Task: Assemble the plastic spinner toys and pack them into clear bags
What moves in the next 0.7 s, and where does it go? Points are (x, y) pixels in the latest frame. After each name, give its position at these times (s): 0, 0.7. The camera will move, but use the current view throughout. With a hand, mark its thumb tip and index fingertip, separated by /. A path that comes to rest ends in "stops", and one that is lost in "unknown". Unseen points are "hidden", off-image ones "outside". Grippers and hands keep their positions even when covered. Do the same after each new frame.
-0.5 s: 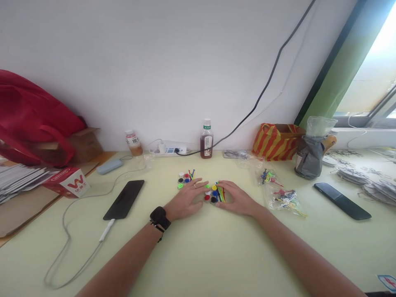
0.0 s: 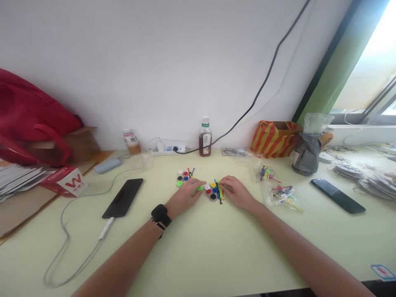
left hand: (203, 189)/(208, 184) (206, 197)/(207, 199)
right hand: (223, 188)/(218, 188) (228, 183)/(227, 185)

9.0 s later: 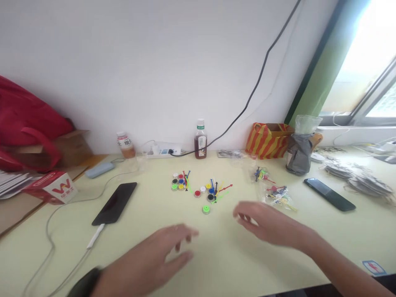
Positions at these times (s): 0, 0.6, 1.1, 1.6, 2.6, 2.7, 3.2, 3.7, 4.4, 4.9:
green round spinner base: (206, 210) (206, 213) (210, 207) (203, 201) (209, 209) (209, 208) (210, 208) (208, 206) (209, 209) (210, 212)
green plastic spinner arrow: (221, 198) (220, 202) (221, 204) (218, 193) (218, 206) (216, 208) (206, 213) (209, 209) (210, 211) (209, 217)
left hand: (190, 241)/(195, 230) (207, 218)/(208, 214) (214, 212)/(214, 208) (209, 207)/(207, 201) (214, 215)/(218, 209) (214, 213)/(217, 208) (214, 216)/(217, 205) (212, 212)/(215, 204) (212, 214)/(214, 210) (212, 214)/(213, 212)
right hand: (243, 221)/(240, 226) (228, 200)/(226, 203) (228, 201)/(226, 207) (227, 198)/(220, 199) (212, 211)/(211, 211) (212, 209)/(212, 210) (213, 211)/(212, 214) (217, 207)/(213, 208) (218, 212)/(218, 216) (218, 206)/(214, 208)

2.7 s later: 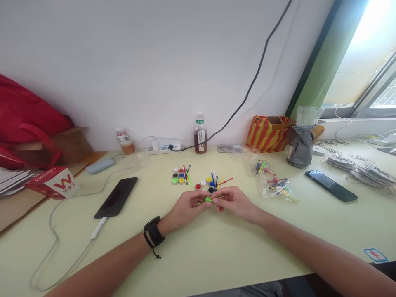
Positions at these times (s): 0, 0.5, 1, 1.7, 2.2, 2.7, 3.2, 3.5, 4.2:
green round spinner base: (209, 200) (209, 200) (207, 198) (208, 201) (209, 203) (208, 196) (210, 198) (210, 199) (222, 206)
green plastic spinner arrow: (215, 199) (205, 204) (208, 200) (209, 202) (208, 208) (209, 199) (211, 198) (212, 202) (221, 204)
left hand: (213, 204)/(216, 200) (214, 208)/(216, 197) (212, 203)/(214, 196) (211, 206)/(214, 202) (211, 205)/(213, 204) (208, 198)/(208, 193) (210, 203)/(209, 197) (212, 206)/(209, 201) (200, 201)/(206, 186)
right hand: (212, 200)/(211, 202) (212, 203)/(211, 206) (216, 199)/(213, 200) (218, 203)/(218, 208) (218, 198)/(213, 200) (219, 197)/(212, 186) (213, 203)/(216, 205) (212, 202)/(217, 206) (230, 208)/(230, 206)

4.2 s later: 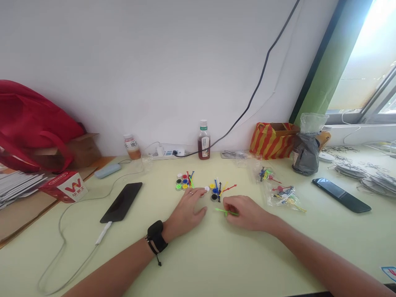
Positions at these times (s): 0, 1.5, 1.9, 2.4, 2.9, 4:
green round spinner base: (226, 214) (243, 192) stops
green plastic spinner arrow: (225, 211) (244, 191) stops
blue round spinner base: (215, 191) (215, 191) (215, 191) (215, 191) (215, 190) (208, 202)
black round spinner base: (214, 196) hidden (202, 196) stops
left hand: (204, 208)/(210, 193) (213, 217)/(222, 208) (210, 213)/(215, 199) (213, 218)/(221, 202) (214, 217)/(220, 191) (208, 212)/(215, 201)
right hand: (234, 216)/(235, 214) (224, 202)/(215, 190) (222, 206)/(214, 201) (222, 206)/(215, 200) (222, 209)/(217, 206) (225, 203)/(221, 204)

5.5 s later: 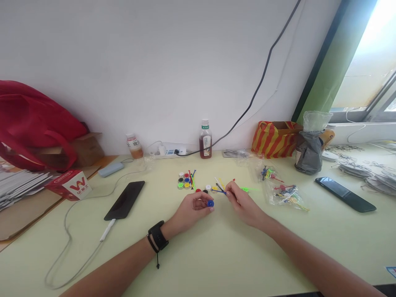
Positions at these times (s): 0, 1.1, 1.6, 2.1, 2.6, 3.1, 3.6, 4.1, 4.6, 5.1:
blue round spinner base: (210, 203) (215, 207) (210, 203) (212, 207) (212, 207) (212, 200) (211, 199) (215, 203) (237, 185) hidden
blue plastic spinner arrow: (219, 191) (215, 204) (208, 207) (208, 211) (209, 211) (214, 205) (213, 203) (216, 203) (238, 184) (239, 185)
left hand: (215, 210)/(213, 203) (216, 212)/(220, 206) (212, 209)/(214, 203) (213, 211)/(214, 208) (213, 206)/(215, 206) (211, 201)/(212, 197) (211, 199)/(210, 196) (216, 208)/(211, 205) (202, 200)/(206, 192) (208, 209)/(215, 200)
right hand: (229, 193)/(229, 198) (221, 206)/(220, 208) (223, 205)/(222, 211) (224, 206)/(223, 212) (221, 202)/(219, 203) (223, 198)/(221, 180) (220, 201)/(228, 217) (217, 206)/(217, 208) (242, 191)/(242, 192) (236, 195)/(234, 194)

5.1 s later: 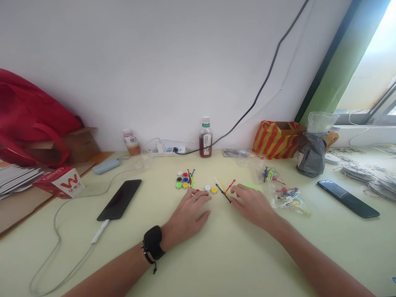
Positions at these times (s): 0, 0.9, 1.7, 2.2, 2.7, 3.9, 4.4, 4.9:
black round spinner base: (206, 200) (211, 211) (211, 203) (209, 203) (209, 203) (210, 208) (210, 210) (215, 210)
black plastic spinner arrow: (223, 193) (212, 195) (209, 207) (209, 206) (208, 206) (209, 210) (210, 211) (217, 212)
left hand: (207, 212)/(214, 202) (215, 217)/(214, 210) (215, 210)/(215, 201) (214, 209)/(214, 201) (213, 209)/(215, 202) (215, 214)/(216, 209) (215, 215)/(214, 214) (214, 213)/(214, 207)
right hand: (236, 198)/(234, 196) (224, 200)/(222, 199) (224, 205)/(219, 208) (226, 205)/(220, 208) (226, 206)/(218, 209) (224, 213)/(220, 217) (223, 213)/(220, 220) (227, 206)/(218, 188)

